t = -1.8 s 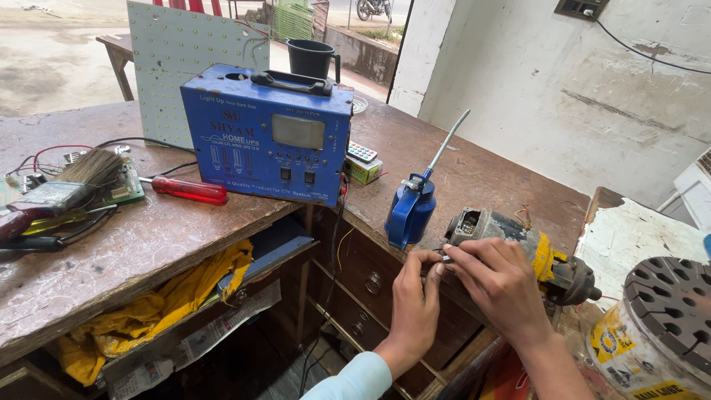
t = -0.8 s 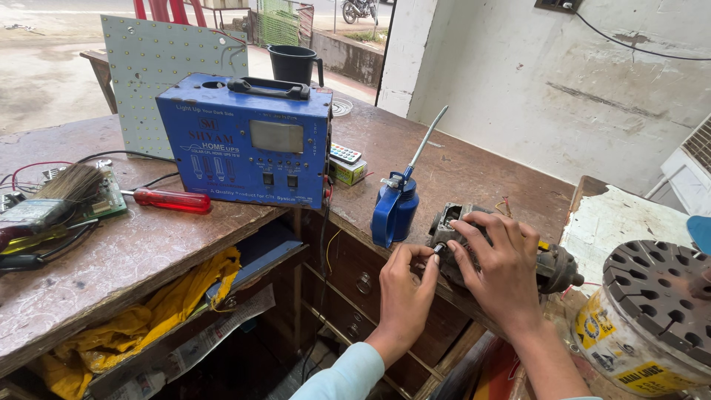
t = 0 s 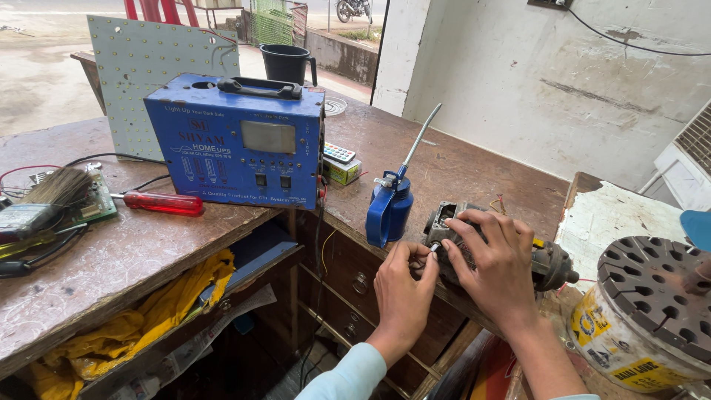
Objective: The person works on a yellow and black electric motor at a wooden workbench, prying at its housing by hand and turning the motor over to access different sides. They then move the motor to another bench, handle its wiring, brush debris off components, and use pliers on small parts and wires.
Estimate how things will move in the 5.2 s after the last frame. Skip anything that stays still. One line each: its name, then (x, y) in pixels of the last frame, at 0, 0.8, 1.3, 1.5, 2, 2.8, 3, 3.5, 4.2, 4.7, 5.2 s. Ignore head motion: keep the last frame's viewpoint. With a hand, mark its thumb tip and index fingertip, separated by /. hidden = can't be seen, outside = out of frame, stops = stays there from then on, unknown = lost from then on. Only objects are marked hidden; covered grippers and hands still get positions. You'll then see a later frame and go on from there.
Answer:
left hand: (434, 255)/(425, 257) (437, 251)/(426, 254) (430, 247)/(422, 246) (430, 247)/(422, 247) (431, 239)/(425, 238) (435, 244)/(430, 240) (436, 244)/(428, 241) (436, 246)/(430, 248) (434, 247)/(429, 245) (438, 247)/(433, 244) (441, 247)/(428, 248)
right hand: (445, 244)/(450, 221) (445, 250)/(448, 223) (436, 253)/(461, 202) (432, 254)/(460, 202) (435, 258)/(461, 202) (436, 260)/(460, 203) (436, 261)/(460, 204) (436, 257)/(460, 203) (435, 260)/(460, 205) (433, 259)/(459, 209) (431, 256)/(462, 209)

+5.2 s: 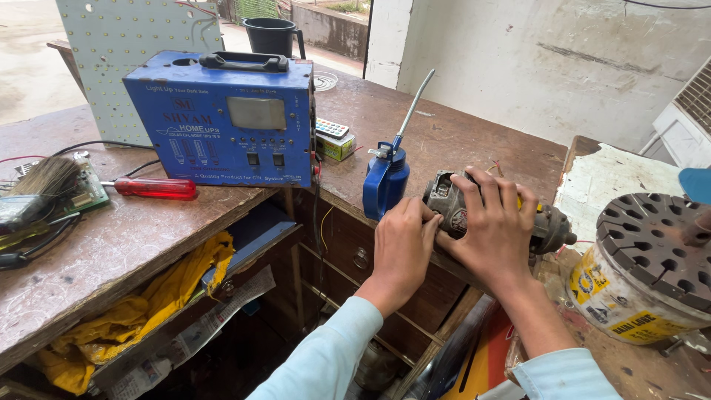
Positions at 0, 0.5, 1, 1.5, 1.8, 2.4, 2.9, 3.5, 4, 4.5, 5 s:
left hand: (439, 218)/(427, 220) (438, 220)/(427, 220) (433, 220)/(423, 220) (429, 229)/(422, 220) (432, 228)/(428, 224) (428, 228)/(415, 217) (427, 221)/(425, 216) (421, 226)/(415, 226) (427, 227)/(421, 226) (424, 227)/(418, 222) (412, 213)/(419, 184)
right hand: (430, 228)/(459, 179) (434, 237)/(454, 180) (428, 227)/(455, 180) (430, 234)/(455, 179) (427, 232)/(455, 180) (427, 230)/(452, 179) (424, 235)/(451, 181) (431, 238)/(449, 183) (425, 233)/(449, 182) (430, 238)/(450, 182) (441, 249)/(445, 189)

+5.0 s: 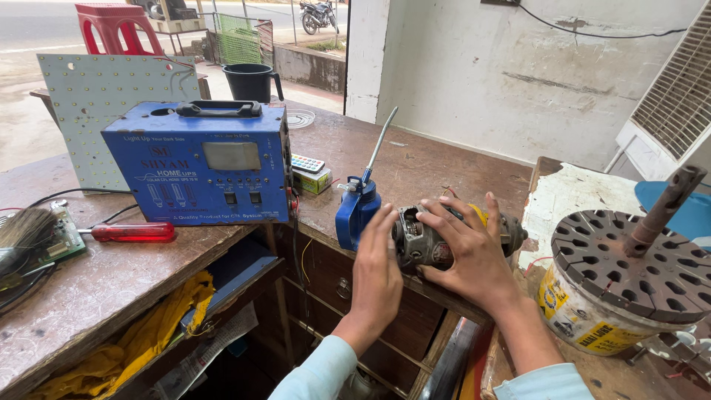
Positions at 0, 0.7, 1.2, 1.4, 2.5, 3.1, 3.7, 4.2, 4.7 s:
left hand: (389, 240)/(393, 211) (409, 237)/(401, 222) (462, 271)/(438, 257) (465, 274)/(449, 256) (486, 281)/(452, 270) (495, 284)/(488, 287) (498, 287)/(491, 292) stops
right hand: (422, 273)/(419, 215) (445, 212)/(465, 190) (470, 209)/(458, 196) (475, 202)/(469, 186) (454, 247)/(437, 208) (449, 248)/(434, 206) (448, 248)/(434, 207) (450, 246)/(439, 206) (451, 244)/(440, 206)

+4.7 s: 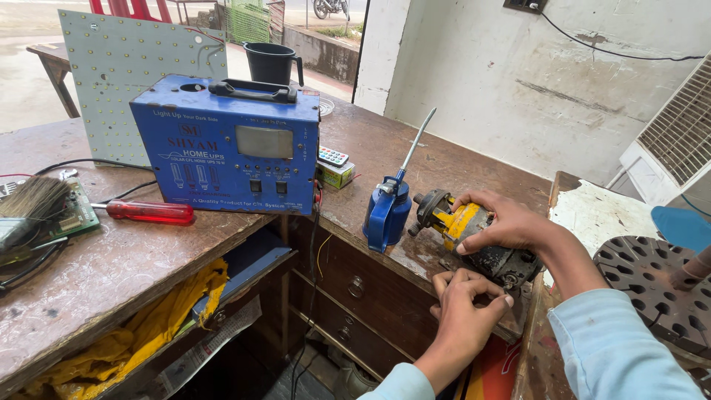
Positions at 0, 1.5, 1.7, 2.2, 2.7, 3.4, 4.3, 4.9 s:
left hand: (512, 305)/(503, 306) (511, 299)/(501, 304) (511, 296)/(500, 304) (500, 293)/(499, 296) (497, 283)/(491, 292) (494, 282)/(488, 295) (501, 284)/(492, 298) (505, 288)/(497, 297)

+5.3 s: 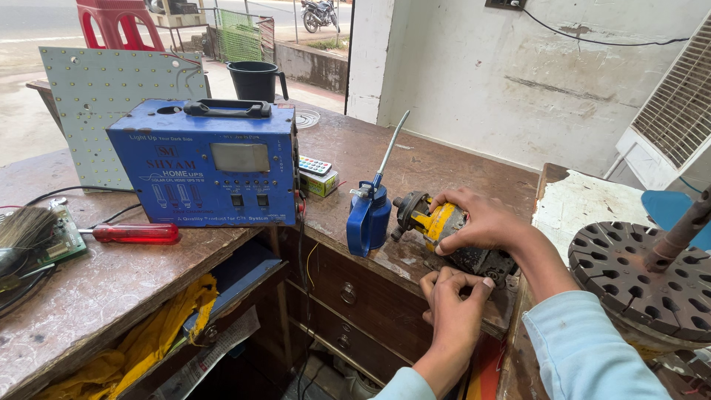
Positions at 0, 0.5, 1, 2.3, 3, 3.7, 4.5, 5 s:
left hand: (494, 284)/(489, 296) (494, 284)/(489, 297) (491, 283)/(487, 298) (509, 289)/(433, 232) (475, 278)/(428, 218) (480, 271)/(429, 221) (473, 269)/(430, 219) (458, 242)/(429, 220)
right hand: (446, 253)/(436, 211) (444, 252)/(434, 210) (444, 253)/(433, 211) (448, 224)/(457, 200) (467, 227)/(467, 188) (487, 217)/(486, 201) (485, 245)/(485, 201) (493, 245)/(487, 206)

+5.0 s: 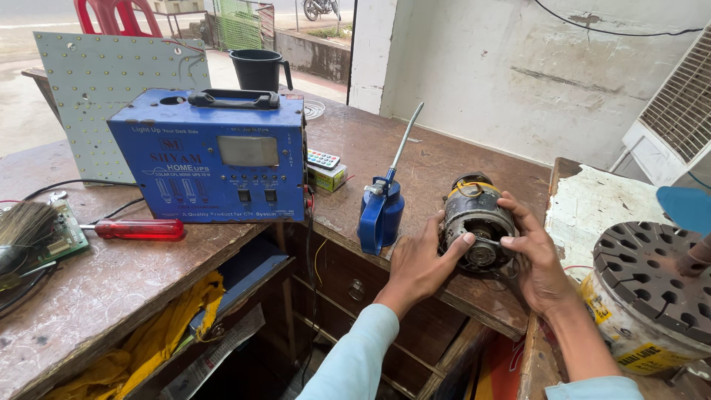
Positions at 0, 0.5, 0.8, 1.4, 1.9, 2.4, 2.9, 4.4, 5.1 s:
left hand: (469, 239)/(438, 215) (462, 232)/(439, 210) (462, 233)/(440, 209) (454, 227)/(440, 209) (449, 226)/(445, 211) (446, 226)/(445, 212) (447, 227)/(441, 211) (445, 226)/(442, 212) (453, 222)/(444, 211)
right hand: (506, 243)/(499, 202) (507, 232)/(503, 203) (504, 230)/(509, 199) (474, 231)/(508, 197) (473, 233)/(503, 197) (469, 231)/(501, 195) stops

